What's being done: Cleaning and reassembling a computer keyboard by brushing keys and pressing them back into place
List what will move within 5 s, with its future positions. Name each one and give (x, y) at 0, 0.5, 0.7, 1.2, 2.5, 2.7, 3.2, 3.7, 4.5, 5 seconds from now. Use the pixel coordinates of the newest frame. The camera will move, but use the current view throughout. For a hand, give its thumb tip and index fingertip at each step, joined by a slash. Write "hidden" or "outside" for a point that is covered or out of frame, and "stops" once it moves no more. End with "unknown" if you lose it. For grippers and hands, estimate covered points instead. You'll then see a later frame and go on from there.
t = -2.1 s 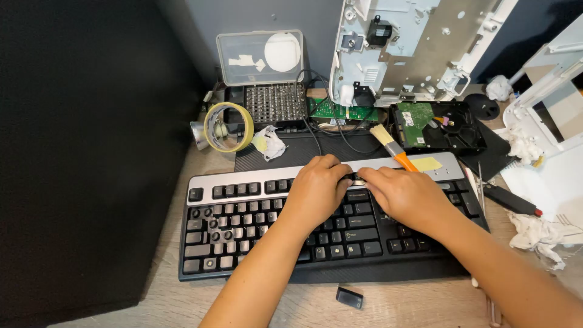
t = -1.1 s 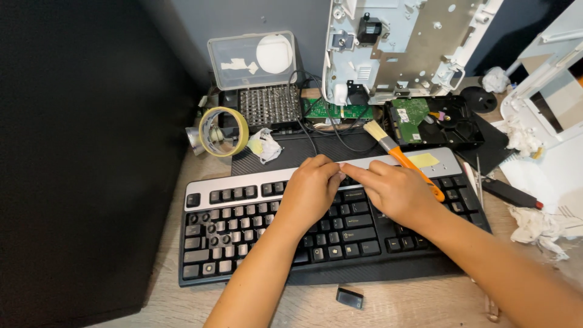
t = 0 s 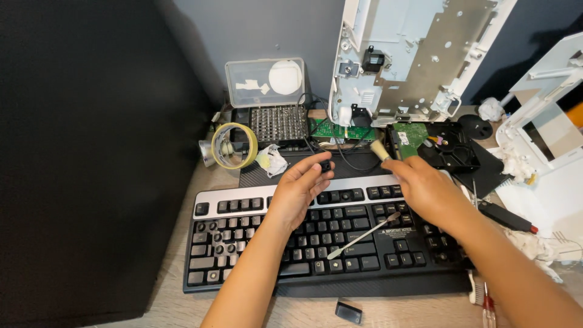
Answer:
orange-handled brush: (401, 173) (407, 174) (411, 186) (401, 196) (395, 204) stops
small black keycap: (325, 166) (328, 165) (331, 170) (334, 174) (332, 171) (332, 170) (330, 169) (328, 169) (334, 175) (334, 176)
left hand: (320, 166)/(327, 155) (324, 170)/(329, 154) (327, 175)/(332, 159) (331, 177)/(337, 163) (329, 173)/(332, 162) (329, 174)/(331, 162) (332, 173)/(332, 161) (326, 170)/(332, 162) (328, 174)/(338, 167) (334, 177)/(338, 165)
right hand: (401, 179)/(385, 169) (391, 184)/(391, 154) (403, 180)/(389, 168) (389, 190)/(382, 179) (384, 201)/(376, 188) (380, 197)/(370, 188) (383, 203)/(375, 190) (377, 199)/(368, 189) (383, 200)/(376, 185) (380, 199)/(373, 185)

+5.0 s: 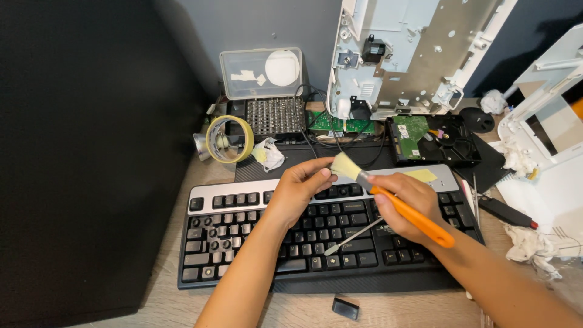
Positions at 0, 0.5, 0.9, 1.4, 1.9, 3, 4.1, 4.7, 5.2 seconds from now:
orange-handled brush: (392, 200) (392, 202) (390, 200) (390, 200) (440, 151) (430, 156) (423, 158) (422, 159) (413, 159)
small black keycap: (332, 170) (329, 167) (326, 164) (327, 166) (345, 185) (343, 187) (339, 186) (331, 190) (335, 190)
left hand: (331, 171)/(335, 159) (333, 171)/(333, 158) (327, 167)/(332, 157) (325, 166)/(333, 157) (346, 187)/(353, 178) (340, 194)/(345, 186) (339, 189)/(348, 182) (337, 194)/(342, 188) (337, 194)/(343, 191)
right hand: (378, 194)/(371, 181) (376, 200)/(369, 184) (375, 198)/(366, 186) (372, 198)/(364, 183) (426, 141)/(418, 134) (409, 148)/(401, 140) (407, 151)/(400, 142) (407, 152)/(400, 143) (396, 158)/(389, 145)

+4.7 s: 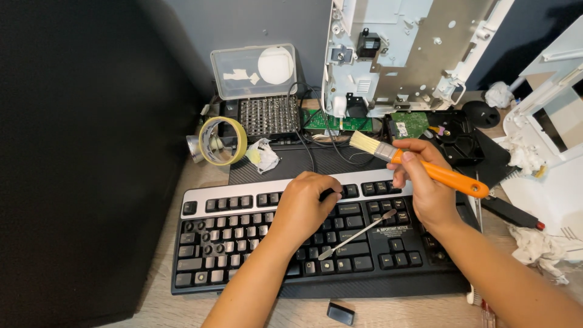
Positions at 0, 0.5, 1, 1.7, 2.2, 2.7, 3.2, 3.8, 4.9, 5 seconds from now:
orange-handled brush: (418, 165) (407, 168) (380, 170) (342, 167) (341, 169) (359, 172) (364, 171) stops
metal pry tool: (357, 234) (357, 234) (357, 234) (357, 234) (357, 234) (357, 234) (356, 239) (387, 201) (375, 188) (374, 188)
left hand: (333, 197)/(339, 192) (333, 198)/(339, 194) (327, 193)/(336, 189) (330, 184)/(314, 167) (332, 189)/(321, 176) (313, 173)/(315, 169) (305, 177)/(317, 167) (324, 202)/(322, 185) (319, 202)/(322, 188) (319, 202)/(322, 188)
right hand: (406, 153)/(400, 143) (394, 160)/(387, 146) (362, 181)/(371, 149) (334, 189)/(345, 146) (336, 191)/(340, 150) (364, 177)/(355, 153) (366, 247)/(357, 235) (394, 170)/(363, 182) (356, 187)/(355, 195) (351, 186)/(355, 194)

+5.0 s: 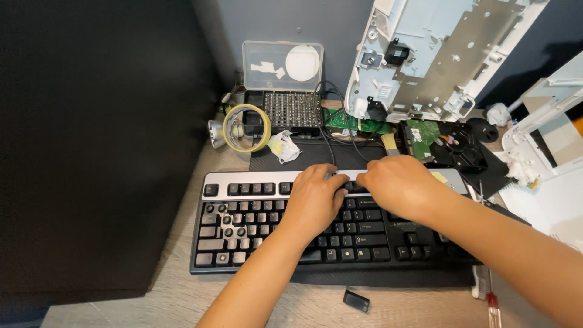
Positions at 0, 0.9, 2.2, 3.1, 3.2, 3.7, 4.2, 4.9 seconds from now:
metal pry tool: (392, 184) (395, 188) (399, 194) stops
right hand: (374, 178)/(376, 187) (378, 191)/(373, 191) (379, 195)/(363, 187) stops

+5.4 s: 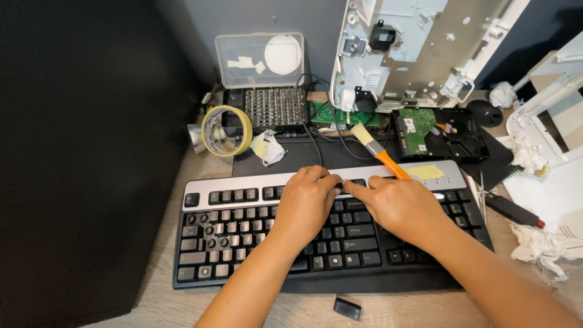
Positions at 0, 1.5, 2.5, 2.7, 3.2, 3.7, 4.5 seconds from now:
metal pry tool: (391, 192) (388, 197) (391, 191) (384, 181) (381, 184) (388, 185) (390, 192)
right hand: (368, 194)/(352, 189) (362, 193)/(350, 187) (370, 191)/(357, 185) (363, 185)/(361, 186) (357, 186)/(357, 182) stops

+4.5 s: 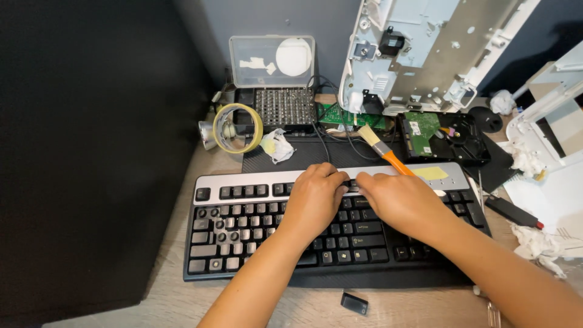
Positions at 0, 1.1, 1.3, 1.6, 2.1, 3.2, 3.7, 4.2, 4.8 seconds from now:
right hand: (366, 187)/(369, 189) (368, 194)/(356, 187) (372, 192)/(361, 187) (374, 195)/(360, 185) (375, 192)/(357, 184) (372, 189)/(365, 186) (374, 190)/(359, 182) stops

